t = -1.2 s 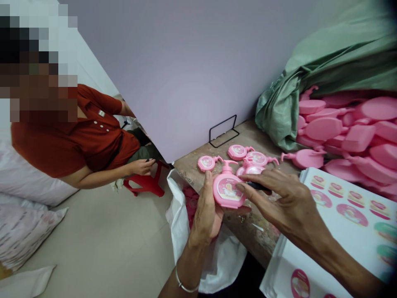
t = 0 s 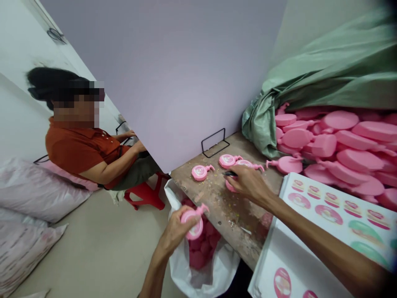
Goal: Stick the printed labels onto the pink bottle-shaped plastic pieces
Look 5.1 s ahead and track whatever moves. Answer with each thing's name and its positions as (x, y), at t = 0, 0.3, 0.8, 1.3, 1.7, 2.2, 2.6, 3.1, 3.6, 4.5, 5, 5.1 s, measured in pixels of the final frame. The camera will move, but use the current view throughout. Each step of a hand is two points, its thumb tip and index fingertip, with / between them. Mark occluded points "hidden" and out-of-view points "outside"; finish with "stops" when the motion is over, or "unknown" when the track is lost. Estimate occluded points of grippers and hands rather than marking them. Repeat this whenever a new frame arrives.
black tweezers: (231, 174) (201, 177) (220, 173) (237, 169) (249, 166) (293, 186) (375, 224) (351, 171) outside (367, 214) (360, 221) (367, 219)
pink plastic bottle piece: (232, 184) (232, 184) (242, 183) (191, 245) hidden hidden hidden hidden hidden hidden hidden hidden
pink plastic bottle piece: (227, 161) (227, 161) (227, 161) (227, 161) (232, 162) (188, 229) hidden hidden hidden hidden hidden hidden
pink plastic bottle piece: hidden hidden hidden hidden hidden hidden hidden hidden (375, 230) (319, 216) stops
left hand: (200, 216)/(197, 217) (188, 214)/(186, 212) (231, 173)/(229, 172) (188, 223)/(185, 214) (235, 168)/(237, 157) (186, 225)/(185, 221) (259, 174)/(257, 171) (310, 160)/(305, 157) (392, 225)/(361, 208) (338, 211)/(326, 205) (337, 207)/(326, 200) (337, 207)/(325, 199)
right hand: (228, 175)/(227, 176) (202, 178)/(205, 182) (248, 177)/(254, 181) unknown

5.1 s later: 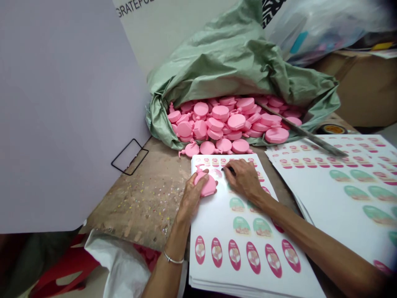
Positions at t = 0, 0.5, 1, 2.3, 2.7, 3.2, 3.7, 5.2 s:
black tweezers: (228, 169) (227, 171) (239, 171) (238, 197) (238, 197) (227, 154) (214, 141) (212, 168)
pink plastic bottle piece: (206, 185) (206, 184) (207, 187) (215, 201) (216, 201) (186, 207) (156, 190) (157, 190)
pink plastic bottle piece: hidden hidden hidden hidden hidden hidden (204, 143) (191, 181)
oval pink printed label: (216, 174) (215, 174) (220, 179) (213, 209) (214, 209) (183, 208) hidden (157, 189)
left hand: (210, 175)/(208, 170) (210, 175)/(209, 170) (202, 175)/(210, 174) (192, 182)/(213, 182) (197, 183)/(215, 184) (188, 199)/(188, 199) (169, 174)/(177, 178) (191, 173)/(194, 170)
right hand: (226, 170)/(226, 171) (222, 171)/(226, 172) (227, 174)/(227, 172) (224, 201)/(221, 197) (223, 200)/(220, 196) (214, 161)/(219, 152) (209, 149)/(211, 143) (210, 168)/(211, 170)

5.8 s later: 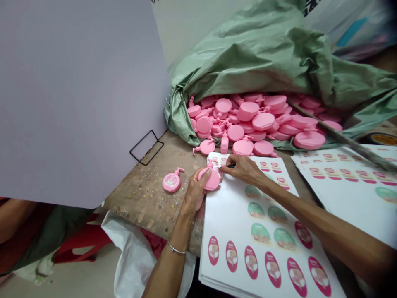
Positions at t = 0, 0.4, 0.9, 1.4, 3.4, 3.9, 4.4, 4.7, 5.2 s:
black tweezers: (228, 166) (250, 153) (270, 194) (269, 195) (230, 177) (231, 184) (233, 193) (234, 202) (275, 206)
pink plastic bottle piece: (210, 179) (205, 180) (232, 197) (232, 197) (208, 214) (178, 201) stops
oval pink printed label: (215, 166) (229, 156) (236, 196) (234, 198) (209, 212) (178, 200) (176, 199) stops
left hand: (212, 171)/(213, 168) (205, 171)/(206, 168) (213, 181)/(231, 178) (213, 180)/(231, 178) (193, 200)/(202, 195) (178, 191)/(173, 189) (187, 200)/(177, 183) (233, 213)/(223, 196) (231, 213)/(226, 203)
right hand: (221, 167)/(228, 168) (236, 155)/(240, 160) (249, 193)/(241, 188) (248, 194)/(240, 188) (214, 185)/(219, 164) unknown

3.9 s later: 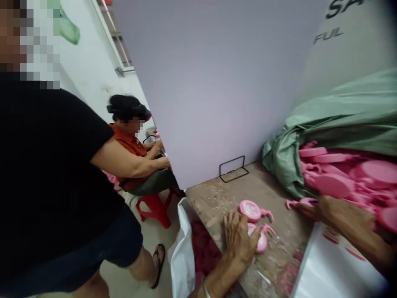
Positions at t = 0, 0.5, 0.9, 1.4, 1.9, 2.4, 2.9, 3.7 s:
black tweezers: (393, 294) outside outside outside hidden hidden hidden outside
left hand: (264, 229)/(255, 223) (294, 250)/(281, 222) outside/(372, 297) outside outside outside outside outside

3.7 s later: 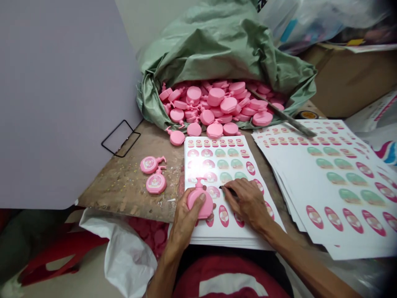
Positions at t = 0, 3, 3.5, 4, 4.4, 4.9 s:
black tweezers: (228, 190) (234, 198) (239, 184) (234, 137) (219, 128) (211, 182)
pink plastic bottle piece: (200, 203) hidden (209, 201) (170, 188) (162, 178) (162, 179)
pink plastic bottle piece: (215, 130) (215, 130) (215, 130) (215, 130) (210, 132) (180, 176)
oval pink printed label: (213, 192) (209, 201) (210, 202) (170, 188) (162, 177) (162, 178)
right hand: (226, 188)/(226, 190) (220, 198)/(216, 193) (220, 192)/(224, 170) (221, 140)/(228, 134) (206, 142)/(216, 132) (208, 179)/(208, 180)

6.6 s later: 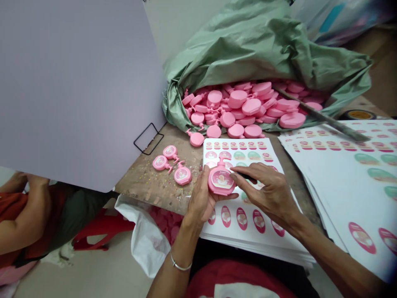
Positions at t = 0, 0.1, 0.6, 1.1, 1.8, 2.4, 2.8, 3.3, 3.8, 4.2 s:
black tweezers: (246, 175) (245, 176) (245, 177) (246, 176) (241, 175) (246, 167) (246, 178) (242, 178) (237, 170) (234, 168)
right hand: (234, 176)/(230, 171) (233, 177)/(230, 172) (232, 177)/(230, 172) (233, 177)/(231, 172) (239, 174)/(230, 172) (248, 171)/(239, 163) (231, 181)/(230, 176) (225, 180)/(228, 180) (219, 179)/(227, 154) (218, 167)/(225, 160)

